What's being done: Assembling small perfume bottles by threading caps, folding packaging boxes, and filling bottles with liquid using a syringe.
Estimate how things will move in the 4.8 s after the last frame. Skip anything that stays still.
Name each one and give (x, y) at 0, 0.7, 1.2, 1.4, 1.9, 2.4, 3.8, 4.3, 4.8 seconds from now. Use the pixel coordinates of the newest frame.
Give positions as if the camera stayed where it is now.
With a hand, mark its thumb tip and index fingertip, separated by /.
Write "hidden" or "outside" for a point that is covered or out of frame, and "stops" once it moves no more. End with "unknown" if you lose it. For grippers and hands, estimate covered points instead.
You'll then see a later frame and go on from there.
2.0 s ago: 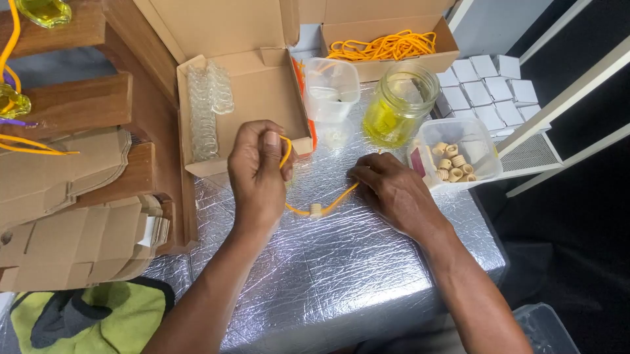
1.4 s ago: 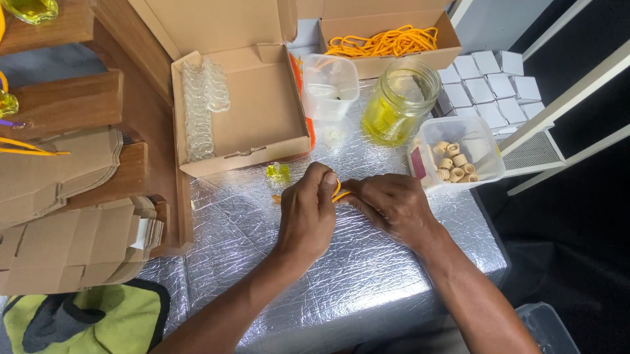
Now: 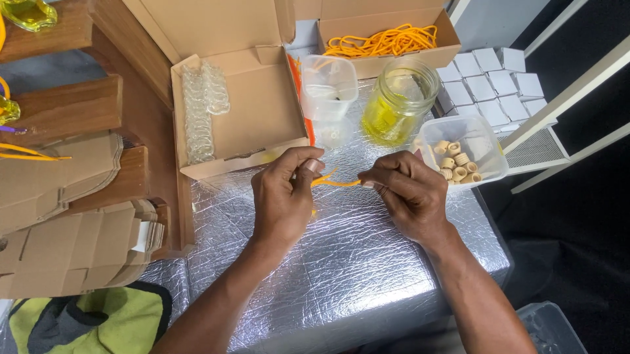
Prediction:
orange cord: (337, 182) (343, 187) (344, 189) (353, 183) (422, 189) (368, 217) hidden hidden hidden
left hand: (311, 161)/(321, 154) (335, 180)/(338, 165) (335, 179)/(338, 164) (348, 183)/(352, 178) (352, 218)/(347, 237) (377, 230)/(384, 203) unknown
right hand: (366, 173)/(358, 177) (357, 178)/(352, 165) (355, 181)/(350, 178) (368, 174)/(359, 178) (517, 169)/(495, 165) (418, 209)/(400, 215) (463, 191)/(449, 180) (453, 172)/(473, 174) (475, 186)/(462, 181)

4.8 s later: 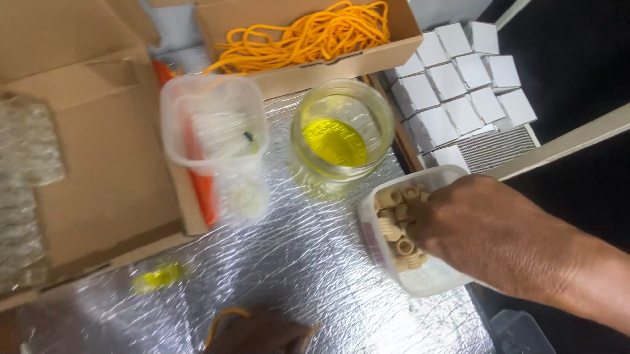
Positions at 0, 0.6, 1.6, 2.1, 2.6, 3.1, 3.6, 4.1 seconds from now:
orange cord: hidden (265, 328) (214, 333) (217, 329) (221, 325) (219, 327) outside outside
small wooden bead: hidden hidden (259, 284) (250, 301) (238, 321) (239, 323) (234, 335) (255, 343)
right hand: (448, 244)/(431, 236) outside/(373, 331) (266, 279)/(250, 278) (259, 295)/(242, 299) (240, 312)/(222, 319) (238, 312)/(219, 317) (239, 332)/(228, 336) outside

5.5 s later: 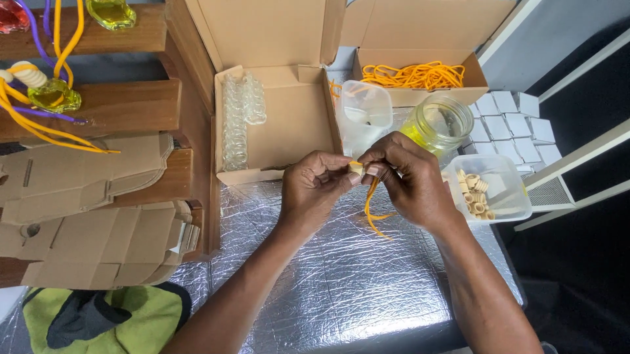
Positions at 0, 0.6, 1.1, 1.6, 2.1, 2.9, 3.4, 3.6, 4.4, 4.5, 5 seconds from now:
orange cord: (370, 202) (376, 204) (387, 210) (393, 218) (395, 207) (400, 214) (384, 204) (381, 207) (369, 215) stops
small yellow perfume bottle: (305, 191) (305, 191) (305, 191) hidden hidden hidden hidden hidden (309, 191) (309, 190) (339, 188)
left hand: (360, 177)/(350, 162) (349, 178)/(359, 158) (348, 178)/(353, 154) (353, 173)/(360, 159) (351, 175)/(359, 162) (356, 180)/(356, 163) (358, 177)/(359, 169) (353, 175)/(355, 166) (304, 206)/(301, 185) (307, 200)/(306, 184) (343, 197)/(345, 182)
right hand: (368, 164)/(361, 164) (371, 161)/(363, 161) (371, 166)/(368, 165) (373, 163)/(372, 171) (376, 162)/(375, 169) (367, 177)/(361, 167) (374, 174)/(367, 168) (370, 174)/(359, 160) (353, 181)/(344, 164) (351, 183)/(342, 169) (356, 181)/(347, 170)

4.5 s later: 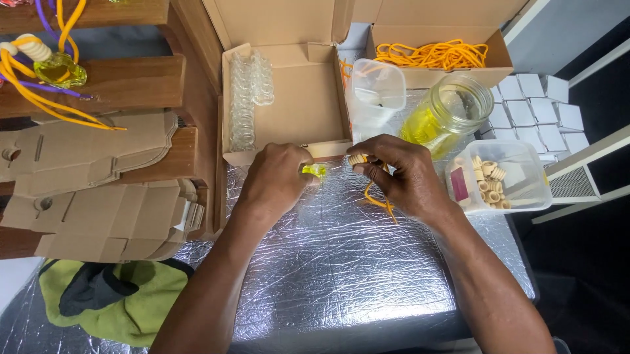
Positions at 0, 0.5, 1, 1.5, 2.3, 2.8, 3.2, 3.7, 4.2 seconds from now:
orange cord: (373, 199) (373, 199) (373, 203) (390, 206) (395, 209) (376, 193) (396, 206) (388, 208) (397, 203)
small yellow perfume bottle: (314, 171) (345, 170) (352, 171) (354, 170) (355, 172) (355, 171) (360, 174) (355, 173) (353, 166)
left hand: (311, 182)/(312, 166) (348, 179)/(351, 163) (346, 180)/(354, 167) (352, 178)/(359, 165) (353, 180)/(360, 167) (354, 178)/(360, 166) (358, 181)/(362, 169) (360, 178)/(360, 165) (354, 174)/(359, 158)
right hand: (357, 164)/(347, 149) (362, 162)/(352, 151) (359, 166)/(361, 163) (364, 170)/(367, 163) (366, 172)/(362, 162) (363, 168)/(368, 167) (359, 156)/(377, 176) (363, 162)/(371, 173) (369, 169)/(357, 149)

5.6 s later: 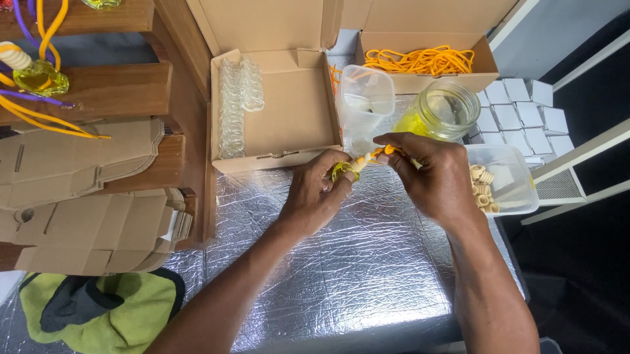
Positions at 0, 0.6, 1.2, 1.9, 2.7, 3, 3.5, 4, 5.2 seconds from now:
orange cord: (388, 150) (376, 149) (371, 159) (366, 168) (383, 213) (375, 200) (384, 158) (385, 181) (374, 189)
ribbed wooden bottle cap: (358, 163) (347, 161) (349, 166) (351, 173) (357, 175) (353, 168) (339, 174) (336, 174) (327, 173)
small wooden bead: (368, 157) (355, 155) hidden hidden hidden hidden (347, 171) (342, 172) hidden
small yellow perfume bottle: (344, 171) (333, 167) (334, 176) (343, 182) (344, 179) (338, 177) (328, 179) (328, 179) (322, 181)
left hand: (351, 173)/(356, 164) (345, 172)/(347, 159) (356, 165)/(366, 164) (349, 164)/(358, 172) (359, 189)/(369, 174) (345, 182)/(354, 163) (330, 187)/(334, 169) (332, 190)/(332, 173) (237, 214)/(248, 195)
right hand: (382, 154)/(376, 139) (408, 137)/(395, 120) (366, 165)/(366, 172) (380, 158)/(376, 168) (361, 172)/(353, 169) (357, 166)/(352, 152) (419, 137)/(417, 145) (445, 142)/(436, 146) (361, 164)/(358, 163)

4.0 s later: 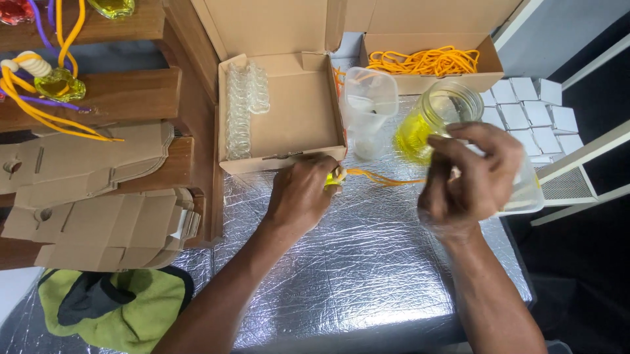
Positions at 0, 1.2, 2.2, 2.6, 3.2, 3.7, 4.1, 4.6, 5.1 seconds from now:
orange cord: (386, 180) (376, 189) stops
flat cardboard box blank: (98, 230) (98, 230) (93, 231) (128, 283) (289, 280) (325, 264) stops
left hand: (335, 189)/(335, 173) (240, 211)/(251, 193) (134, 247)/(116, 246) (217, 331)/(187, 320) (221, 294)/(223, 277) (275, 252)/(265, 229) (312, 275)/(308, 229) (308, 275)/(303, 233) (328, 272)/(324, 227)
right hand: (443, 141)/(434, 145) (362, 164)/(359, 162) (185, 235)/(181, 221) (211, 259)/(211, 218) (338, 264)/(341, 264) (285, 301)/(297, 249) (288, 306)/(295, 243) outside/(335, 259) (315, 280)/(324, 225)

